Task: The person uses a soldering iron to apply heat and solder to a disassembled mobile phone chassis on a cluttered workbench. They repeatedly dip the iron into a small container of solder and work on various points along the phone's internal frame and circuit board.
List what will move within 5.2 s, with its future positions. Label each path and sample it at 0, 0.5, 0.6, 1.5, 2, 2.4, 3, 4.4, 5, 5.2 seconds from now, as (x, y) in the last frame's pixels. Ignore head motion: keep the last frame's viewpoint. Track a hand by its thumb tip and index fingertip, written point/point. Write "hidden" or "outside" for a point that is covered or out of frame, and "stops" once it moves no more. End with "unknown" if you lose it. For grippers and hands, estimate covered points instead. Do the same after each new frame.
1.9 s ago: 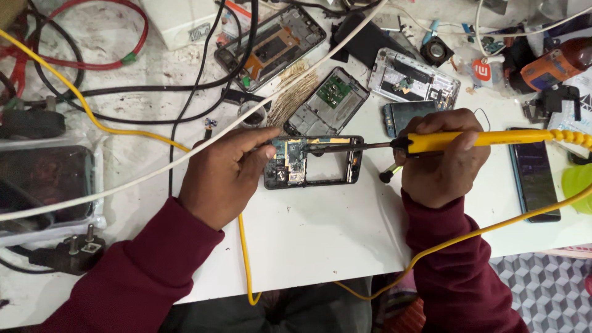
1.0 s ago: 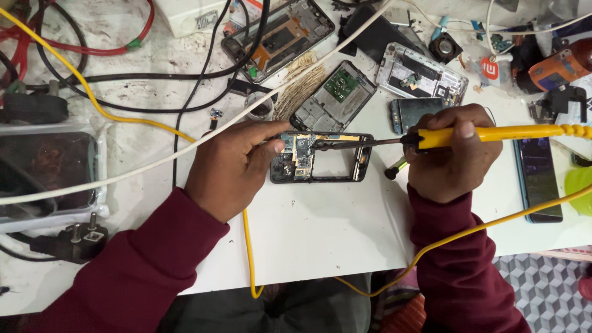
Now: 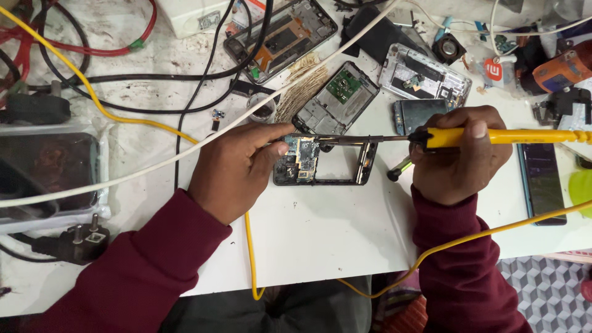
yellow soldering iron: (446, 138) (444, 142) (442, 142) (431, 149) (426, 149) (422, 151) (414, 155) (436, 141) (443, 132) (445, 131)
left hand: (283, 147)/(290, 126) (284, 142)/(291, 122) (284, 147)/(288, 126) (284, 142)/(288, 120) (287, 168)/(292, 117) (287, 167)/(292, 120) (283, 150)/(291, 119) (287, 164)/(290, 123) stops
right hand: (483, 127)/(449, 130) (429, 127)/(472, 130) (429, 129)/(469, 125) (458, 133)/(438, 146) (451, 134)/(432, 145) (449, 134)/(428, 148) (441, 141)/(421, 152) (454, 126)/(451, 126) (482, 121)/(436, 134) (483, 120)/(438, 134)

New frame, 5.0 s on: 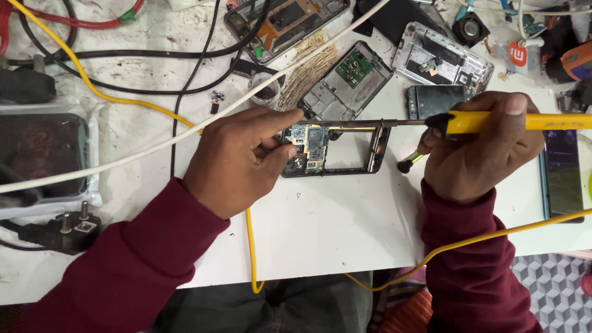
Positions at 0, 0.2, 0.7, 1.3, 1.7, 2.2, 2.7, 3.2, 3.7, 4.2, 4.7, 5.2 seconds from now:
yellow soldering iron: (470, 122) (473, 121) (476, 119) (478, 120) (481, 123) (489, 129) (508, 126) (515, 123) (498, 124) (500, 125) stops
black phone chassis with circuit board: (334, 149) (334, 149) (334, 149) (332, 149) (331, 144) (328, 138) (322, 137) (315, 141) stops
left hand: (290, 152)/(300, 111) (291, 152)/(300, 113) (290, 149)/(300, 114) (288, 148)/(298, 113) (289, 147)/(295, 105) (285, 137)/(291, 100) (282, 129)/(282, 103) (273, 128)/(274, 101) (269, 130)/(274, 110) stops
right hand: (520, 112)/(461, 123) (523, 111)/(462, 124) (529, 107)/(462, 129) (530, 108)/(468, 131) (532, 108)/(473, 132) (545, 116)/(505, 116) (558, 112)/(536, 104) (569, 107)/(559, 97) (553, 93)/(510, 127) (552, 98)/(527, 116) (552, 103)/(520, 116) (548, 102)/(522, 117)

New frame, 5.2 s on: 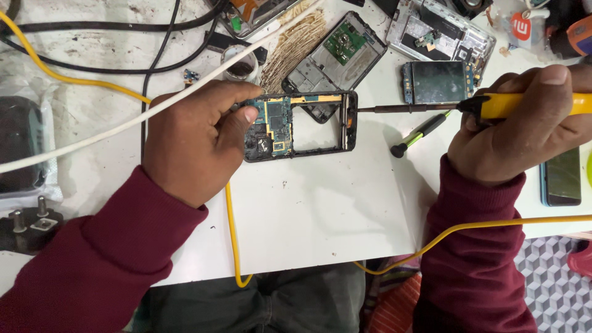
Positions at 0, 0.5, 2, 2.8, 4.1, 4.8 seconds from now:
yellow soldering iron: (504, 105) (504, 105) (536, 87) (445, 124) (450, 121) (459, 117)
black phone chassis with circuit board: (299, 126) (299, 125) (304, 137) (319, 142) stops
left hand: (250, 113)/(257, 91) (252, 113)/(257, 90) (255, 115)/(262, 93) (270, 132)/(281, 105) (269, 127)/(279, 108) (271, 127)/(278, 107)
right hand: (554, 82)/(523, 99) (557, 79)/(522, 97) (581, 71)/(523, 95) (497, 95)/(461, 112) (487, 101)/(466, 106) (454, 101)/(479, 94)

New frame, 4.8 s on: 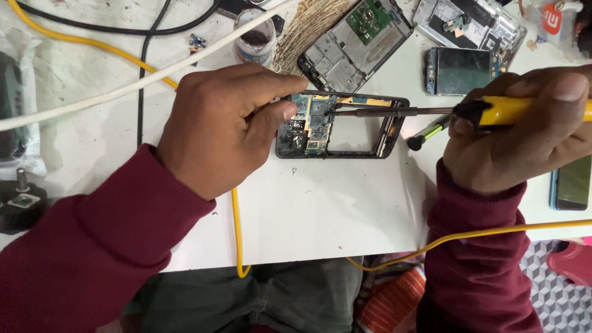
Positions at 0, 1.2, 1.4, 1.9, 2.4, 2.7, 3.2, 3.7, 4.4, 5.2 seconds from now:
yellow soldering iron: (505, 111) (511, 122) (514, 123) (524, 129) (556, 132) (573, 108) (557, 106) (513, 121) (484, 159) (469, 173)
black phone chassis with circuit board: (340, 125) (341, 126) (339, 126) (338, 124) (339, 123) (340, 121) (280, 199) (280, 188) (288, 195) (286, 203)
left hand: (290, 106)/(301, 84) (290, 108)/(301, 86) (289, 108)/(300, 87) (285, 107)/(298, 83) (285, 105)/(298, 76) (283, 103)/(306, 84) (264, 135)/(281, 145) (265, 119)/(290, 116) (267, 125)/(294, 123) (272, 142)/(291, 136)
right hand: (499, 93)/(536, 85) (487, 98)/(580, 108) (499, 101)/(566, 101) (518, 115)/(545, 104) (574, 129)/(534, 125) outside/(550, 133) (589, 99)/(536, 114) (591, 119)/(511, 117) (548, 162)/(480, 141) (534, 179)/(474, 152)

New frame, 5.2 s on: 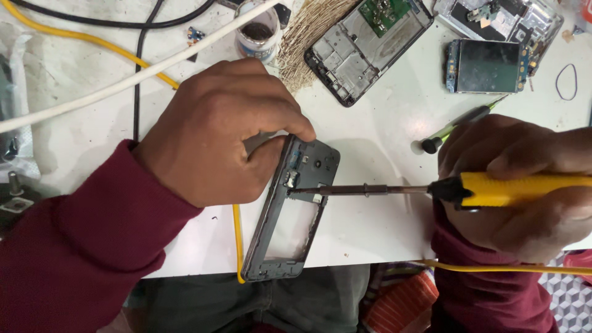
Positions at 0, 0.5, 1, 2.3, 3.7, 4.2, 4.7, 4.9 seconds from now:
yellow soldering iron: (498, 190) (496, 199) (494, 202) (531, 178) (550, 167) (533, 170) (504, 173) (554, 163)
black phone chassis with circuit board: (291, 208) (290, 209) (290, 210) (301, 205) (308, 201) (305, 201) (295, 201) (294, 202)
left hand: (280, 140)/(301, 137) (280, 142)/(301, 138) (279, 140)/(298, 138) (275, 139)/(296, 133) (310, 207)/(314, 130) (309, 203)/(314, 131) (306, 202)/(321, 109) (302, 202)/(328, 99)
right hand: (577, 206)/(505, 166) (576, 215)/(503, 170) (566, 217)/(501, 173) outside/(532, 162) outside/(548, 143) outside/(539, 146) (519, 157)/(513, 152) (571, 160)/(538, 144)

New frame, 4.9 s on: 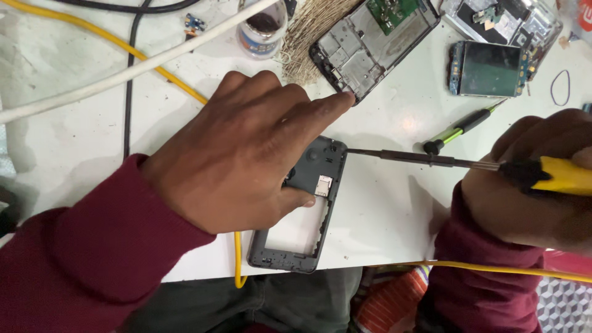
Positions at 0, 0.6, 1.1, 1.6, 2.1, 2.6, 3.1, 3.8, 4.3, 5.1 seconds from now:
yellow soldering iron: (564, 176) (527, 195) (525, 195) (520, 196) (520, 190) (518, 190) (517, 192) (517, 196) (574, 177) (591, 158)
black phone chassis with circuit board: (301, 204) (300, 205) (298, 204) (297, 204) (296, 203) (297, 203) (297, 204) (299, 205) (300, 207) (305, 181)
left hand: (306, 204)/(345, 97) (308, 205)/(349, 80) (308, 205)/(347, 81) (306, 204)/(345, 83) (304, 203)/(346, 83) (306, 203)/(347, 82) (306, 204)/(347, 83) (307, 205)/(350, 83) (307, 205)/(345, 103) (310, 156)/(326, 9)
right hand: (585, 174)/(546, 155) (536, 201)/(533, 172) (529, 217)/(522, 173) (523, 215)/(523, 172) (526, 202)/(526, 156) (521, 210)/(520, 162) (517, 223)/(513, 163) (527, 210)/(519, 182) outside/(540, 174) outside/(577, 147)

